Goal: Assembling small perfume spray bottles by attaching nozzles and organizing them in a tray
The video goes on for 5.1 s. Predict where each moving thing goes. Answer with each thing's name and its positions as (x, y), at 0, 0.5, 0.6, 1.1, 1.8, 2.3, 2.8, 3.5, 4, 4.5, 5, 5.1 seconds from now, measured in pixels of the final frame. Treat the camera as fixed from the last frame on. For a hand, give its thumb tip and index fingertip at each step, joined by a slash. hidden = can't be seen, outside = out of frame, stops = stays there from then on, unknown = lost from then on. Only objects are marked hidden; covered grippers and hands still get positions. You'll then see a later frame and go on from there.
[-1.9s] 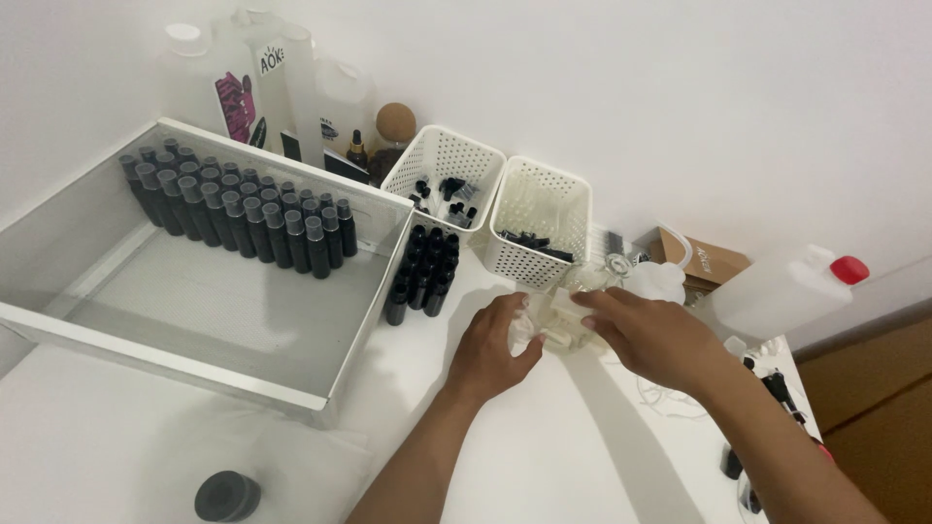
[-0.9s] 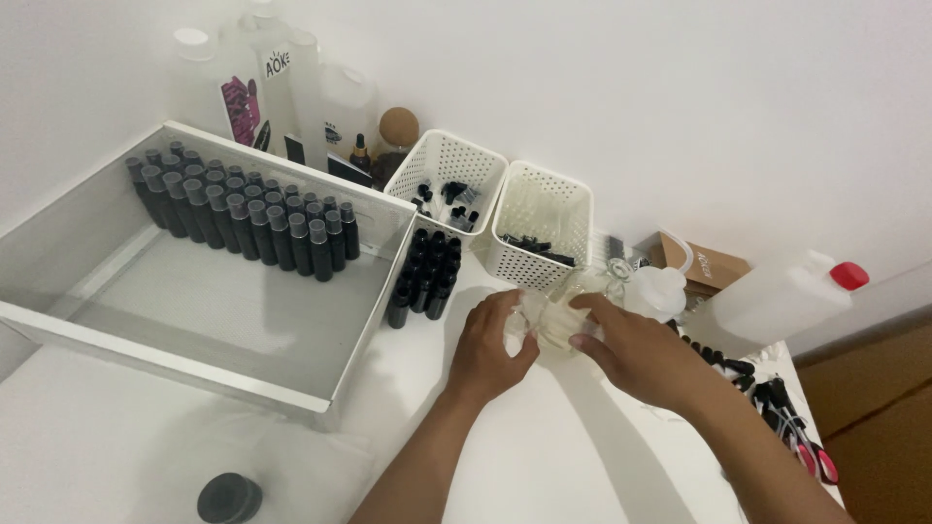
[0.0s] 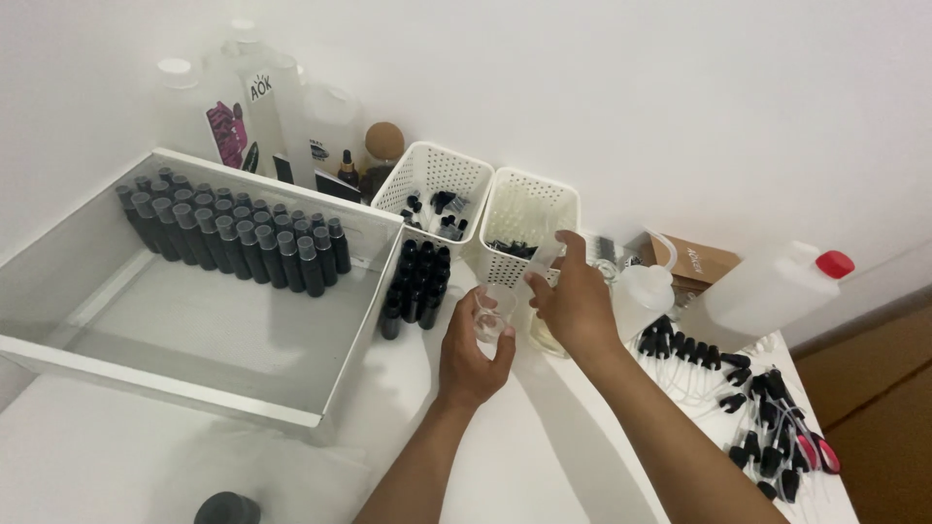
small clear glass beaker: (491, 314) (522, 335) (538, 337) (574, 308) (577, 309) (566, 308) (568, 306) (617, 274) (617, 211) (588, 211) (568, 209) (567, 209)
small black bottle: hidden hidden hidden (440, 297) (449, 319) (480, 339) (481, 318) (491, 247) (519, 245) (534, 248) stops
left hand: (508, 330)/(483, 288) (538, 351)/(512, 302) (545, 362)/(527, 311) (437, 294)/(442, 280) (449, 328)/(447, 327) (474, 324)/(462, 308) (477, 296)/(485, 287) (491, 250)/(489, 223) (517, 257)/(519, 225) (530, 261)/(532, 227) (525, 260)/(525, 226) (524, 260)/(523, 227)
right hand: (530, 278)/(559, 237) (511, 357)/(541, 304) (521, 350)/(534, 318) (553, 327)/(582, 284) (561, 331)/(578, 283) (551, 333)/(565, 284) (556, 334)/(573, 285) (607, 289)/(624, 254) (611, 233)/(631, 178) (590, 238)/(599, 183) (577, 237)/(576, 184) (574, 237)/(570, 184)

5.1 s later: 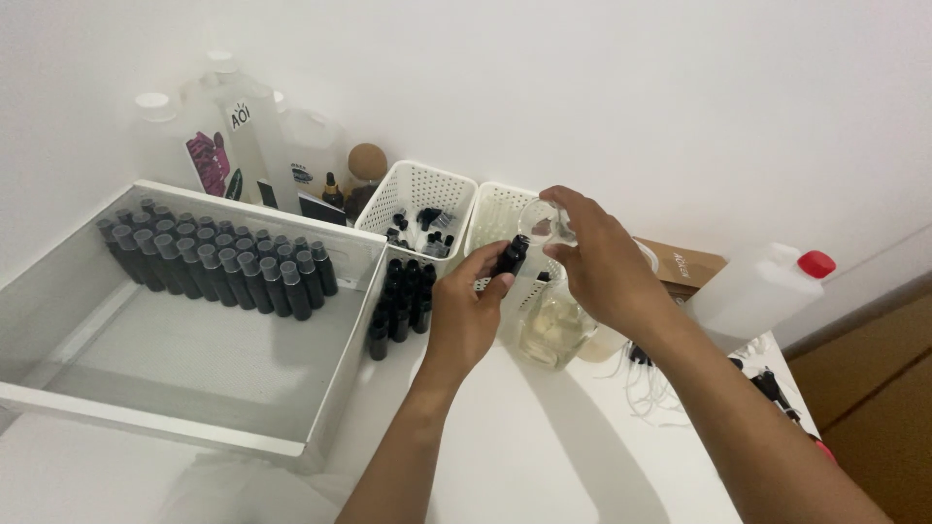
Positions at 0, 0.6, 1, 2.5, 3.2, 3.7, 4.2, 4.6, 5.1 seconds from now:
small clear glass beaker: (543, 224) (539, 222) (538, 222) (533, 221) (530, 220) (529, 220) (528, 219) stops
right hand: (552, 251)/(545, 199) (552, 248)/(542, 199) (553, 249)/(541, 197) (552, 249)/(535, 199) (550, 247)/(533, 199) (548, 247)/(529, 200) (549, 244)/(528, 199) stops

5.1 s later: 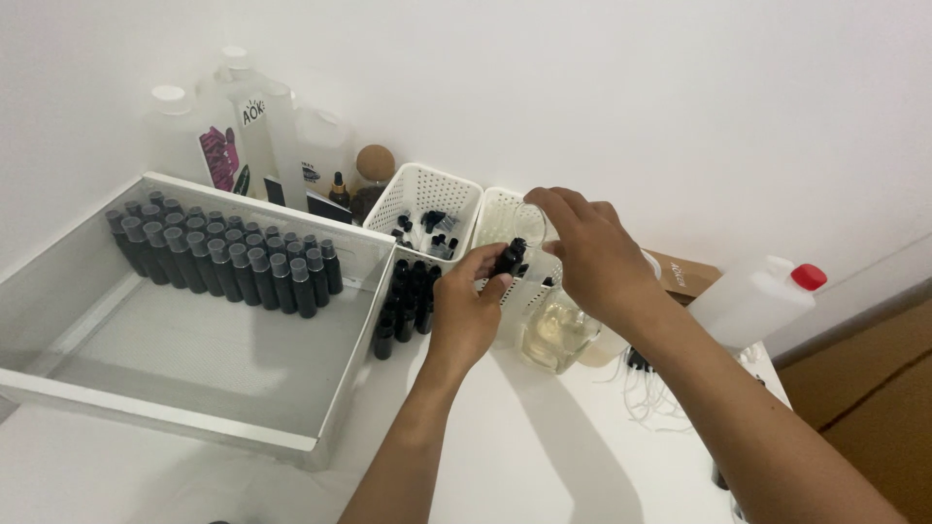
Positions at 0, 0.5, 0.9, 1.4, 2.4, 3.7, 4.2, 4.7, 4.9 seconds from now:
small clear glass beaker: (532, 224) (531, 224) (529, 226) (527, 227) (526, 234) (584, 397) stops
left hand: (505, 276)/(504, 245) (505, 276)/(505, 245) (504, 276)/(503, 246) (501, 276)/(501, 246) (500, 275)/(502, 244) (501, 274)/(497, 244) (502, 274)/(495, 245) (500, 274)/(482, 247) (500, 272)/(483, 245)
right hand: (554, 249)/(532, 205) (553, 248)/(530, 206) (554, 248)/(528, 206) (562, 253)/(522, 204) (581, 248)/(510, 211) (570, 416)/(577, 380) (601, 391)/(612, 353) (706, 399)/(701, 390) (741, 416)/(741, 413)

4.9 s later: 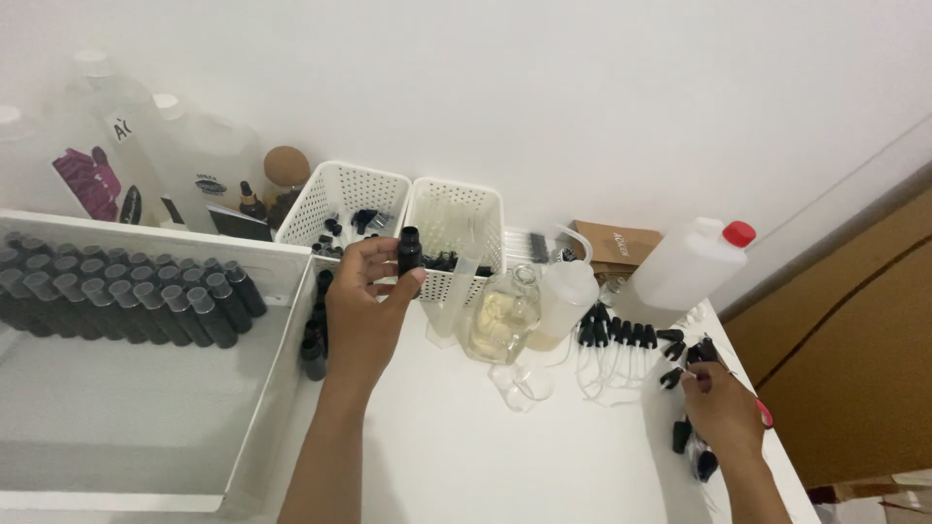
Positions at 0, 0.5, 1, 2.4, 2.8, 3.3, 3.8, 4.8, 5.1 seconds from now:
small black bottle: (409, 258) (410, 260) (431, 264) (442, 284) (431, 284) (427, 281) (412, 275) (431, 318) (440, 281)
black spray nozzle with tube: (671, 378) (675, 374) (717, 308) (480, 266) (468, 267) (449, 257) (412, 245) (421, 265) (432, 244)
left hand: (418, 273)/(398, 245) (419, 275)/(399, 246) (440, 281)/(422, 253) (455, 287)/(464, 263) (468, 279)/(453, 257) (455, 269)/(448, 258) (413, 253)/(437, 250) (428, 283)/(458, 307) (446, 279)/(458, 293)
right hand: (688, 377)/(689, 373) (652, 373)/(659, 375) (699, 317)/(723, 284) (483, 271)/(489, 259) (449, 246)/(483, 300) (444, 253)/(476, 269) (426, 252)/(441, 247) (442, 260)/(397, 272) (447, 236)/(424, 258)

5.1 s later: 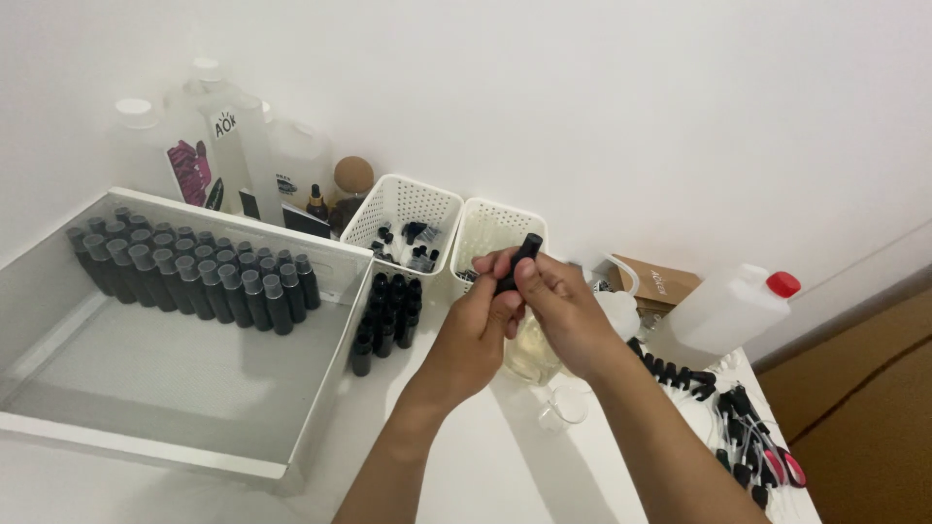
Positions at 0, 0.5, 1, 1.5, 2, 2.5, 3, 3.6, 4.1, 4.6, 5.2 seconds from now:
small black bottle: (505, 291) (466, 265) (528, 250) (580, 241) (562, 244) (545, 254) (541, 254) (465, 234) (392, 238) (331, 284) (326, 289)
black spray nozzle with tube: (526, 253) (467, 230) (519, 199) (579, 191) (561, 193) (528, 210) (538, 207) (454, 185) (382, 196) hidden hidden
small clear plastic cap: hidden hidden hidden hidden (448, 199) (518, 183) (537, 198) (452, 174) (380, 188) hidden hidden
left hand: (511, 290)/(518, 305) (465, 265)/(473, 258) (439, 230)/(442, 222) (419, 235)/(418, 240) (444, 213)/(438, 197) (511, 192)/(516, 173) (510, 156)/(552, 212) (444, 141)/(460, 147) (366, 147)/(399, 190) (337, 268)/(345, 256) (305, 275)/(326, 265)
right hand: (521, 250)/(492, 268) (513, 254)/(497, 227) (532, 271)/(527, 250) (591, 261)/(587, 247) (574, 260)/(560, 241) (555, 270)/(542, 246) (529, 278)/(533, 265) (554, 281)/(560, 265) (551, 283)/(551, 267) (566, 276)/(563, 264) (550, 279)/(544, 269)

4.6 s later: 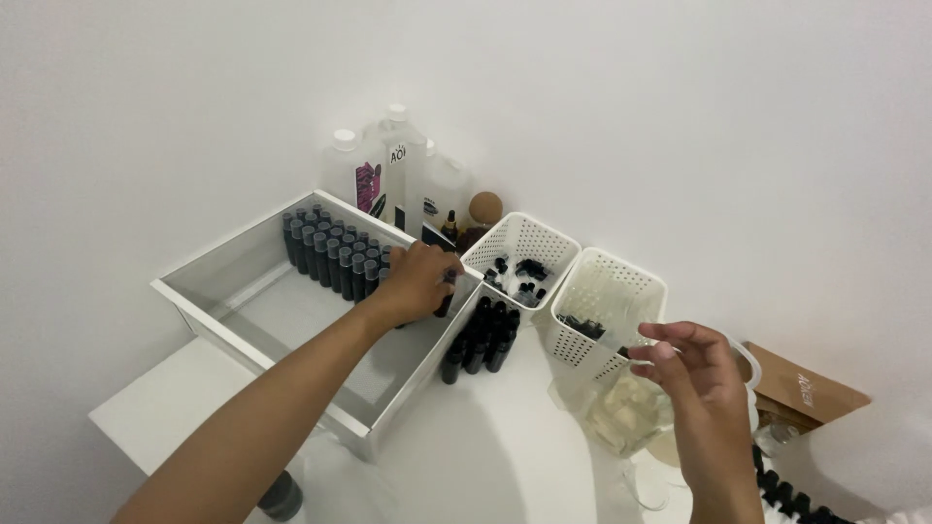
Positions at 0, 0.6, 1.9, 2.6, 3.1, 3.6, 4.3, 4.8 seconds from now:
glass bottle of yellowish perfume: (629, 410) (629, 410) (633, 411) (624, 419) (647, 399) (670, 407) (682, 413) (692, 413)
left hand: (451, 286)/(461, 277) (425, 286)/(444, 282) (558, 410)/(562, 391) (550, 413)/(554, 390) stops
right hand: (663, 344)/(664, 331) (644, 343)/(642, 332) (636, 422)/(683, 372) (594, 419)/(666, 387) (624, 405)/(699, 360) (633, 412)/(654, 345) (636, 409)/(641, 346) (636, 404)/(642, 342)

